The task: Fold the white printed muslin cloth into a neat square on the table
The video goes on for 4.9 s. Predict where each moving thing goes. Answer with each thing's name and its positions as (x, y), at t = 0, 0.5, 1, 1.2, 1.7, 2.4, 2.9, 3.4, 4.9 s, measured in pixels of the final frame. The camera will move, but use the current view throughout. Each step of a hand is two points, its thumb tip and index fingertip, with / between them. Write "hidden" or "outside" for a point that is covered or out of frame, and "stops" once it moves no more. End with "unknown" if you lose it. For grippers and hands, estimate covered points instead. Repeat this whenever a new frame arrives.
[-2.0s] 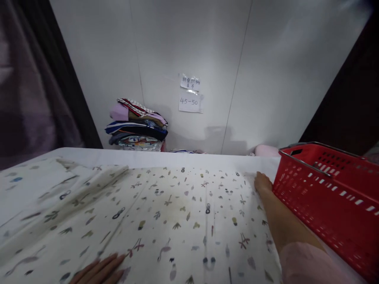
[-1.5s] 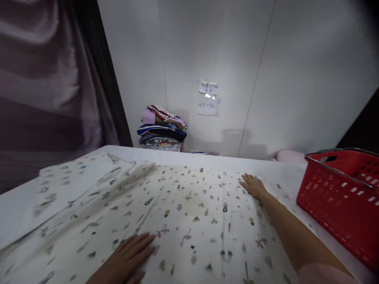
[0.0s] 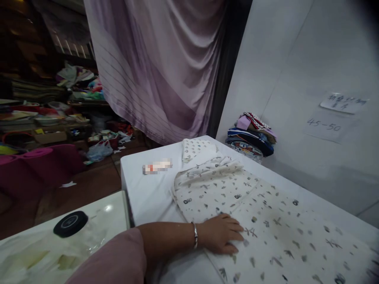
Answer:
white printed muslin cloth: (264, 221) (253, 215) (253, 213) (246, 214) (239, 207) (241, 208) (244, 207) (240, 202) (228, 208)
left hand: (239, 256)/(247, 244) (190, 171)/(187, 165) (199, 180)/(201, 176) (207, 196)/(211, 194) (205, 183)/(205, 189) (206, 172)/(206, 177) (202, 164)/(201, 163) (189, 150)/(191, 146) (184, 162)/(189, 161)

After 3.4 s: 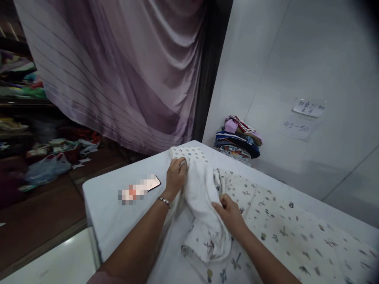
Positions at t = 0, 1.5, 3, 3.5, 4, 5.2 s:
white printed muslin cloth: (249, 221) (234, 232) (239, 231) (257, 232) (259, 248) (253, 253)
left hand: (184, 166)/(186, 160) (179, 182)/(185, 179) (176, 181)/(180, 172) (214, 199)/(220, 217) (194, 218)/(191, 208) (174, 242)/(170, 231)
right hand: (214, 205)/(220, 209) (210, 175)/(212, 175) (233, 183)/(221, 188) (217, 202)/(217, 203) (222, 202)/(219, 195) (180, 246)/(171, 245)

